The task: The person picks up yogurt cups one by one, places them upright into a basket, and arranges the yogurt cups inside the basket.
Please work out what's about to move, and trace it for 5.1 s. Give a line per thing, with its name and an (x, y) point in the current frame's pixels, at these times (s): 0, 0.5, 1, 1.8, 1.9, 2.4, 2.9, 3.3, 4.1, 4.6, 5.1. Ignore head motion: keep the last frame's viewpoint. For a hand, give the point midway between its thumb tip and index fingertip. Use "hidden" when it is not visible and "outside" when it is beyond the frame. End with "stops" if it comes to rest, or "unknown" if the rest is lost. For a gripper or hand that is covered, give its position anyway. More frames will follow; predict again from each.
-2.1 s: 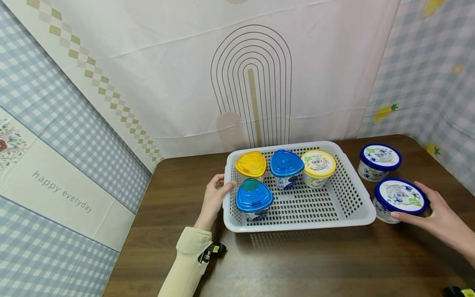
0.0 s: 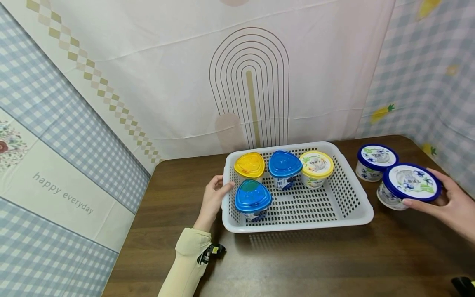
round yogurt cup with blue-rimmed white lid: (407, 187) (410, 180) (409, 174) (400, 172) (398, 171) (391, 169) (378, 171) (364, 173) (339, 179) (324, 184) (314, 188)
right hand: (417, 181) (419, 174) (419, 169) (410, 166) (409, 166) (401, 165) (386, 167) (373, 169) (348, 174) (335, 178) (322, 182)

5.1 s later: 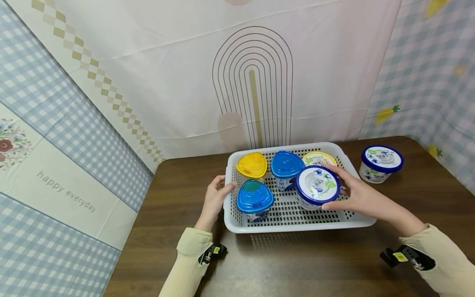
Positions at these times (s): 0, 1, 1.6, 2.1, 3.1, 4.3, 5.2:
round yogurt cup with blue-rimmed white lid: (317, 189) (304, 198) (301, 199) (299, 200) (294, 197) (290, 197) (290, 197)
right hand: (325, 183) (311, 192) (308, 192) (305, 194) (300, 191) stops

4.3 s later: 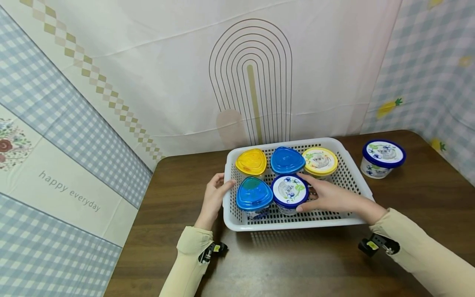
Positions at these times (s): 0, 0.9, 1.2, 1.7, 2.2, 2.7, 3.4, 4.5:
right hand: (299, 189) (300, 189) (302, 189) (312, 182) (336, 161) (364, 146) (386, 142) (396, 151)

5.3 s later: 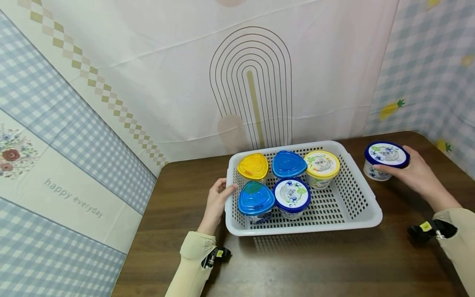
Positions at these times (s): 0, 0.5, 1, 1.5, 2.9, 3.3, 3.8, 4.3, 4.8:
round yogurt cup with blue-rimmed white lid: (384, 161) (385, 161) (385, 160) (385, 161) (394, 152) (394, 148) (384, 143) (370, 142) (359, 146)
right hand: (391, 155) (394, 156) (395, 156) (396, 155) (398, 146) (400, 142) (394, 137) (382, 136) (371, 140)

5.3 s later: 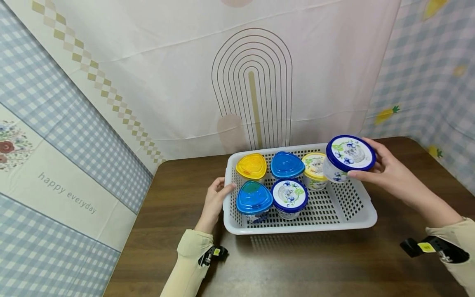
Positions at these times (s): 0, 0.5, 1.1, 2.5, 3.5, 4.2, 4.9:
round yogurt cup with blue-rimmed white lid: (348, 158) (341, 168) (334, 178) (328, 190) (328, 195) stops
right hand: (359, 154) (351, 163) (344, 173) (336, 185) (333, 189) (333, 191) (331, 194)

